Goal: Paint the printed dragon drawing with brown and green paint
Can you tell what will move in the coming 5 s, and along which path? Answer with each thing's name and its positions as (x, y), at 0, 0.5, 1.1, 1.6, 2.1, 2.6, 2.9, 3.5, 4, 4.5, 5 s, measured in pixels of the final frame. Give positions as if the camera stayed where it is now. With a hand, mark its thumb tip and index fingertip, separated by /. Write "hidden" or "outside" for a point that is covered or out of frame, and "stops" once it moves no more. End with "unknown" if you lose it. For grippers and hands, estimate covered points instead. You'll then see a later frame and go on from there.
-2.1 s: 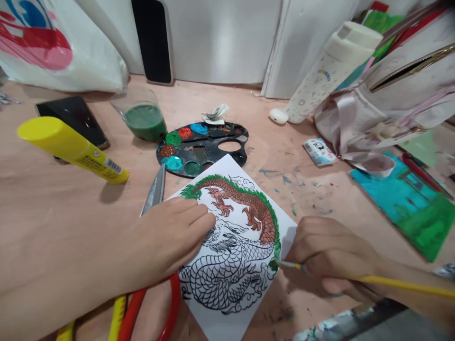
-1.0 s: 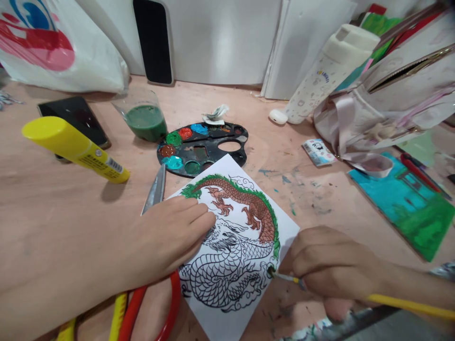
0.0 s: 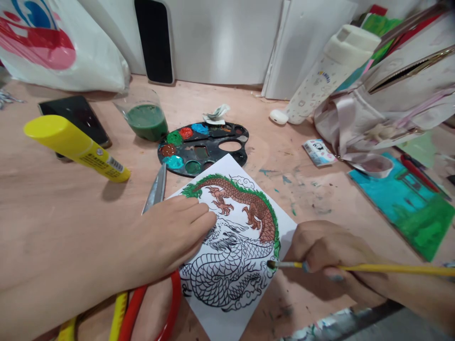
yellow-handled paintbrush: (363, 268) (366, 283) (369, 284) (368, 271) (370, 286) (366, 264) (366, 263) (366, 262) (368, 287) (368, 277) (372, 299)
left hand: (204, 232)/(199, 240) (205, 230)/(201, 238) (203, 228)/(202, 237) (204, 229)/(202, 237) (203, 227)/(202, 236) (203, 228)/(201, 237) (203, 227)/(202, 236) (203, 227)/(202, 236) (205, 228)/(203, 236) (201, 225)/(202, 237) (199, 223)/(201, 236)
right hand: (329, 279)/(315, 286) (344, 304)/(322, 307) (340, 296)/(317, 299) (329, 285)/(311, 286) (343, 309)/(317, 304) (328, 282)/(309, 282) (327, 279)/(307, 280) (326, 276)/(308, 280) (351, 314)/(312, 300) (328, 288)/(307, 290) (348, 329)/(307, 304)

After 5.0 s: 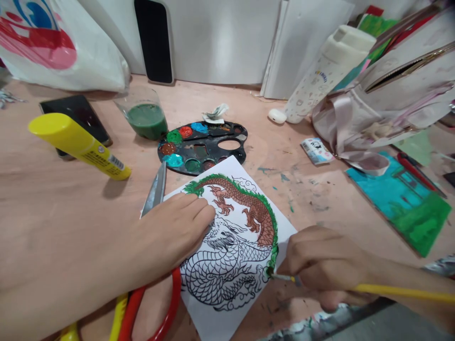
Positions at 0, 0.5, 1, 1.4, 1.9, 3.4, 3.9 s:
yellow-handled paintbrush: (365, 289) (364, 275) (366, 297) (367, 288) (365, 298) (359, 273) (357, 298)
right hand: (341, 317)/(303, 295) (328, 300)/(298, 285) (332, 329)/(301, 301) (325, 319)/(297, 294) (325, 323)/(300, 299) (317, 285)/(300, 292) (342, 321)/(308, 311)

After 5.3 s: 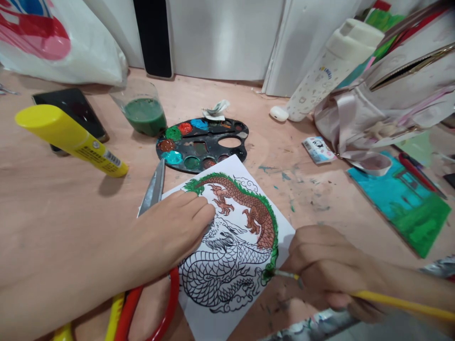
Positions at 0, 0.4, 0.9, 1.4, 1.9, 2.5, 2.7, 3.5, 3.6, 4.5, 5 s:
yellow-handled paintbrush: (363, 295) (361, 297) (360, 283) (360, 306) (360, 299) (360, 291) (355, 299) (355, 273) (355, 271) (358, 294) (355, 281)

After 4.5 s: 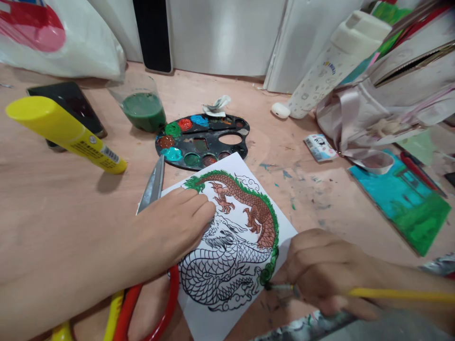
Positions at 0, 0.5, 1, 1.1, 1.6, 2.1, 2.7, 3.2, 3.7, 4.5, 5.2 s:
yellow-handled paintbrush: (360, 293) (358, 279) (359, 284) (358, 273) (360, 304) (358, 277) (367, 313) (366, 257) (352, 276) (333, 303) (326, 316)
right hand: (342, 319)/(302, 309) (323, 303)/(295, 297) (332, 302)/(304, 298) (327, 294)/(299, 292) (344, 315)/(302, 305) (335, 293)/(301, 288) (340, 317)/(302, 298) (330, 282)/(307, 278) unknown

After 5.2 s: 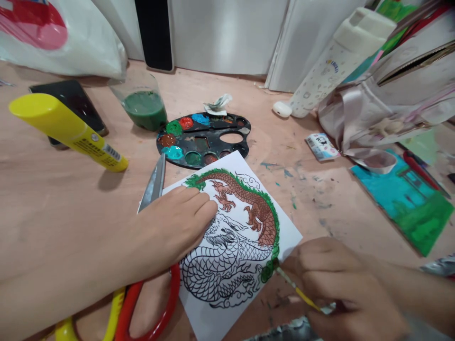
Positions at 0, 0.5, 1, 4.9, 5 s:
yellow-handled paintbrush: (327, 314) (337, 303) (364, 299) (295, 116) (297, 113)
printed dragon drawing sheet: (230, 239) (231, 237) (230, 240) (221, 237) hidden
right hand: (318, 330)/(327, 317) outside/(316, 310) (337, 326)/(305, 302) (265, 121)/(255, 120) (267, 119)/(255, 127)

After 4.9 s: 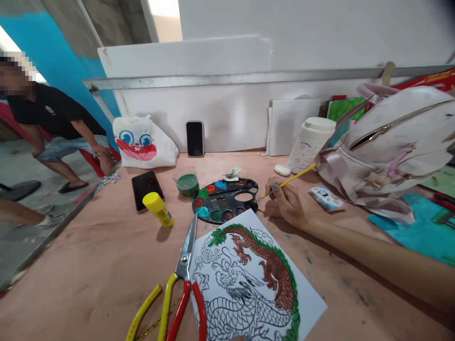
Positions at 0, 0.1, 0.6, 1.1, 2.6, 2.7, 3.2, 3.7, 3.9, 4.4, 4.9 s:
yellow-handled paintbrush: (288, 182) (288, 180) (282, 181) (282, 193) (281, 190) (285, 202) (280, 201) (292, 217) (290, 208) (287, 187) (257, 160)
printed dragon drawing sheet: (245, 287) hidden hidden hidden (255, 288) stops
right hand: (267, 187)/(262, 185) (267, 186)/(262, 189) (262, 189)/(261, 199) (259, 198)/(260, 207) (261, 197)/(260, 207) (260, 202)/(259, 210) (260, 204)/(261, 212) (269, 213)/(260, 215) (265, 210)/(262, 212) (270, 191)/(267, 203) (243, 181)/(242, 173)

